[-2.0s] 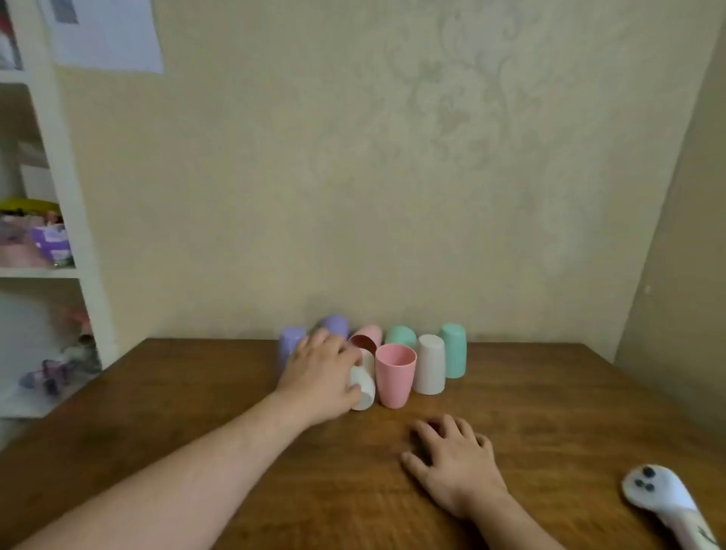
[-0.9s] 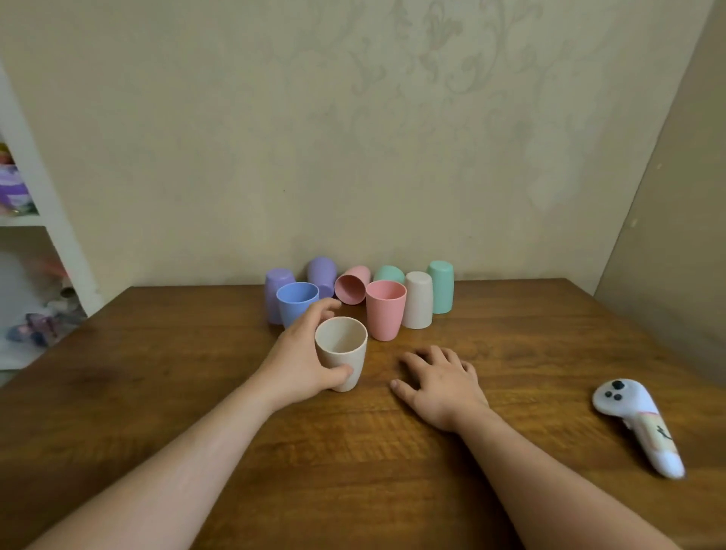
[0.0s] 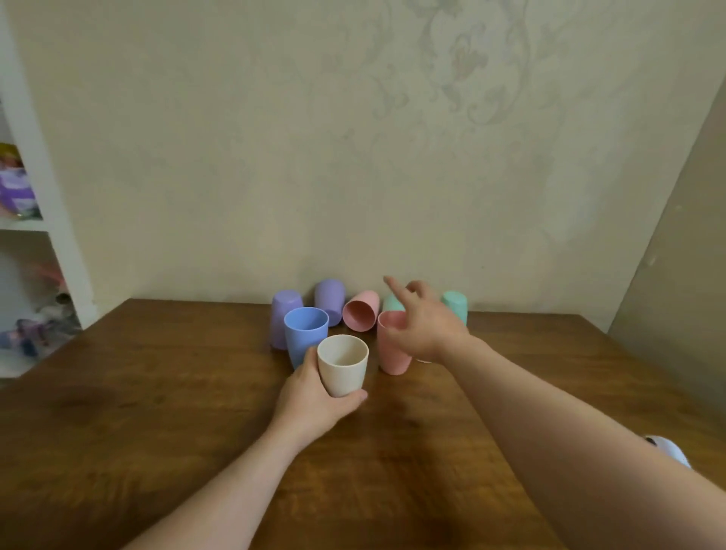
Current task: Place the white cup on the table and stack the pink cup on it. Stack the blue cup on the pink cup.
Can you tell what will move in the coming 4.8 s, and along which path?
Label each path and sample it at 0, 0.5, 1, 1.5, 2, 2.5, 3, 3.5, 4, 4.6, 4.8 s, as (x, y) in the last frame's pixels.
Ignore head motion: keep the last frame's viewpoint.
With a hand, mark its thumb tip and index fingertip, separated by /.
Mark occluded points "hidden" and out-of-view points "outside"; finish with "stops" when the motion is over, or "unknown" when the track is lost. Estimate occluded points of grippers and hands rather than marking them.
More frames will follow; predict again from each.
white plastic cup: (343, 367) (344, 370) (355, 363) (352, 377) (374, 375) (391, 368) (390, 370) (389, 371) (394, 371) (358, 369) (356, 369)
pink plastic cup: (392, 344) (404, 359) (413, 309) (356, 335) (378, 339) (394, 334) (393, 335) (392, 334) (397, 343) (353, 330) (352, 329)
blue plastic cup: (305, 335) (305, 335) (305, 335) (305, 335) (305, 335) (305, 335) (307, 335) (335, 272) (394, 308) (352, 300) (351, 299)
left hand: (368, 392)/(332, 351) (365, 387)/(322, 328) (380, 380)/(358, 344) (381, 378)/(360, 336) (400, 399)/(375, 340) (367, 420)/(375, 402) (332, 346)/(284, 310) (352, 267)/(326, 256) (411, 328)/(389, 299) (382, 343)/(354, 310) (378, 342)/(354, 309)
right hand: (385, 321)/(387, 277) (392, 363)/(420, 306) (414, 292)/(456, 276) (339, 357)/(361, 304) (362, 355)/(378, 312) (368, 380)/(392, 348) (362, 384)/(394, 347) (364, 381)/(396, 347) (365, 384)/(396, 345) (389, 390)/(388, 341) (425, 322)/(421, 292)

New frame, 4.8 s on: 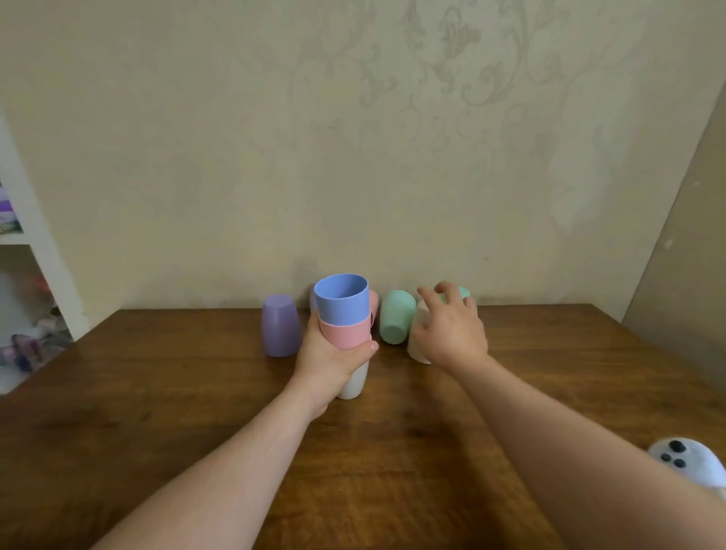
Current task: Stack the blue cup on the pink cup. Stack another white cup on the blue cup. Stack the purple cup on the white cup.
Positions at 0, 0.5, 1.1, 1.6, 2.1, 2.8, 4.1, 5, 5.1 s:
white plastic cup: (352, 376) (352, 377) (356, 382) (356, 382) (356, 382) (359, 371) (371, 358) stops
pink plastic cup: (346, 333) (346, 334) (361, 336) (355, 340) (349, 347) (359, 337) (371, 330) stops
blue plastic cup: (343, 302) (343, 301) (354, 305) (353, 308) (347, 317) (363, 314) (373, 305) stops
white plastic cup: (420, 335) (417, 347) (433, 354) (432, 349) (338, 263) (360, 278) (373, 270) stops
purple plastic cup: (280, 325) (280, 325) (280, 325) (280, 325) (280, 325) (280, 325) (287, 326) (292, 290) (293, 239)
left hand: (375, 346)/(347, 312) (374, 349)/(346, 313) (394, 337)/(342, 286) (380, 330)/(344, 290) (381, 326)/(348, 290) (382, 391)/(350, 349) (272, 354)/(287, 314) (320, 288)/(287, 278) (316, 231)/(288, 229)
right hand: (425, 321)/(419, 289) (414, 360)/(435, 327) (409, 364)/(442, 337) (407, 350)/(440, 328) (322, 280)/(355, 246) (335, 341)/(365, 304) (346, 365)/(378, 335) stops

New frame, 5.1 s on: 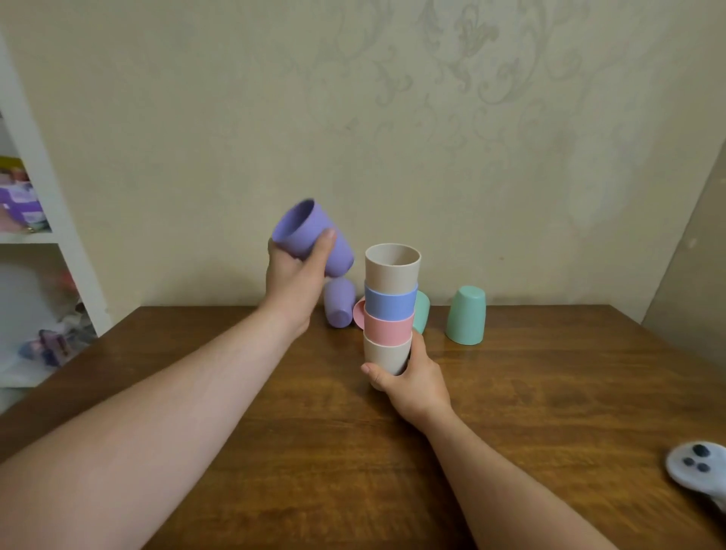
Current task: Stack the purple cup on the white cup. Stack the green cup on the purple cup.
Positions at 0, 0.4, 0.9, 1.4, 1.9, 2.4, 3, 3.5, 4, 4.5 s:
blue plastic cup: (390, 305) (390, 306) (392, 306) (359, 290) (363, 293) (369, 304) (382, 305) (382, 305) (382, 305) (397, 297)
white plastic cup: (392, 270) (397, 280) (392, 277) (359, 265) (366, 270) (371, 278) (378, 275) (374, 276) (373, 274) (387, 266)
purple plastic cup: (313, 238) (398, 238) (397, 241) (367, 231) (367, 231) (367, 231) (375, 237) (375, 239) (374, 247) (385, 247)
green plastic cup: (420, 311) (420, 311) (420, 311) (420, 311) (401, 304) (418, 325) (423, 339) (439, 142) (379, 204) (388, 207)
left hand: (334, 230)/(306, 228) (423, 254)/(402, 236) (417, 296)/(387, 271) (383, 278)/(355, 263) (387, 288)/(364, 267) (395, 289)/(364, 268) (403, 249)/(369, 235) (401, 255)/(367, 237) (406, 263)/(371, 236) (416, 259)/(380, 234)
right hand: (363, 365)/(396, 334) (363, 365)/(396, 332) (362, 364)/(393, 332) (420, 320)/(420, 307) (389, 310)/(421, 281) (410, 360)/(432, 307) (404, 347)/(440, 308) (425, 139)/(469, 120) (357, 229)/(389, 179) (453, 297)/(459, 263)

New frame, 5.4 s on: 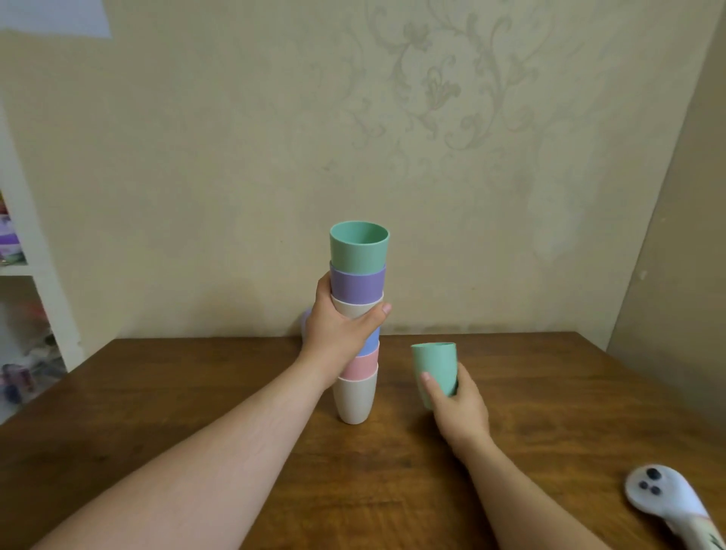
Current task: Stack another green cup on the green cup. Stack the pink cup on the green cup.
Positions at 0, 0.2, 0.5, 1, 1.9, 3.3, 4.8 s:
white plastic cup: (355, 398) (355, 398) (355, 398) (355, 398) (355, 398) (389, 384) (374, 393)
pink plastic cup: (361, 365) (361, 365) (361, 365) (361, 365) (361, 358) (391, 346) (377, 355)
blue plastic cup: (366, 341) (362, 340) (362, 340) (362, 340) (359, 339) (385, 317) (385, 317)
white plastic cup: (357, 311) (358, 310) (368, 313) (368, 313) (355, 315) (387, 293) (387, 293)
purple plastic cup: (357, 286) (357, 286) (366, 287) (369, 286) (362, 282) (382, 273) (382, 273)
green plastic cup: (358, 248) (358, 248) (360, 248) (362, 248) (385, 245) stops
green plastic cup: (434, 372) (445, 378) (436, 377) (441, 356) (391, 215) stops
pink plastic cup: hidden hidden hidden hidden hidden (349, 315) (383, 179)
left hand: (391, 306)/(353, 278) (385, 306)/(358, 281) (395, 261)/(346, 224) (385, 255)/(354, 245) (388, 351)/(357, 320) (351, 338)/(334, 298) (367, 197)/(362, 186)
right hand: (423, 372)/(441, 365) (428, 384)/(461, 369) (418, 390)/(453, 367) (420, 352)/(468, 321) (343, 306)/(371, 250) (373, 354)/(395, 319) (354, 363)/(382, 326)

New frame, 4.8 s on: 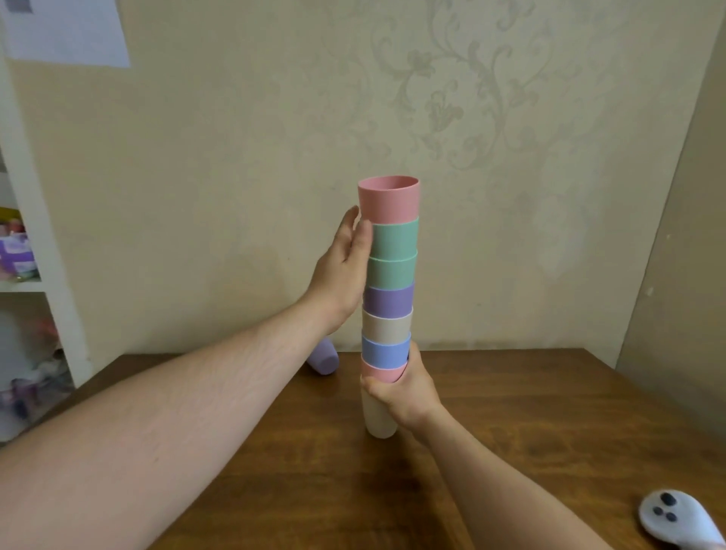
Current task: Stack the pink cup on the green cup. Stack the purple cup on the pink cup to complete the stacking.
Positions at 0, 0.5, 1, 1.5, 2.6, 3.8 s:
white plastic cup: (380, 412) (377, 392) (377, 392) (380, 414) (381, 421) (366, 360)
pink plastic cup: (383, 373) (380, 354) (380, 355) (384, 376) (386, 383) (366, 333)
blue plastic cup: (386, 353) (386, 353) (386, 353) (386, 353) (386, 353) (368, 312)
white plastic cup: (387, 328) (387, 328) (387, 328) (387, 328) (387, 328) (369, 292)
purple plastic cup: (388, 302) (388, 302) (388, 302) (388, 302) (388, 302) (369, 271)
green plastic cup: (391, 273) (391, 273) (391, 273) (391, 273) (391, 273) (370, 249)
green plastic cup: (394, 240) (394, 240) (394, 240) (394, 240) (398, 237) (370, 221)
pink plastic cup: (389, 201) (386, 198) (386, 198) (386, 198) (390, 208) (371, 187)
purple plastic cup: (322, 355) (315, 345) (317, 383) (305, 377) (393, 163) (373, 163)
left hand: (373, 219)/(369, 207) (335, 361)/(320, 335) (335, 386)/(308, 341) (324, 381)/(306, 329) (424, 222)/(372, 179) (377, 362)/(357, 335)
right hand: (361, 382)/(387, 344) (357, 364)/(382, 330) (359, 366)/(382, 331) (362, 386)/(386, 351) (360, 395)/(388, 352) (362, 375)/(372, 353)

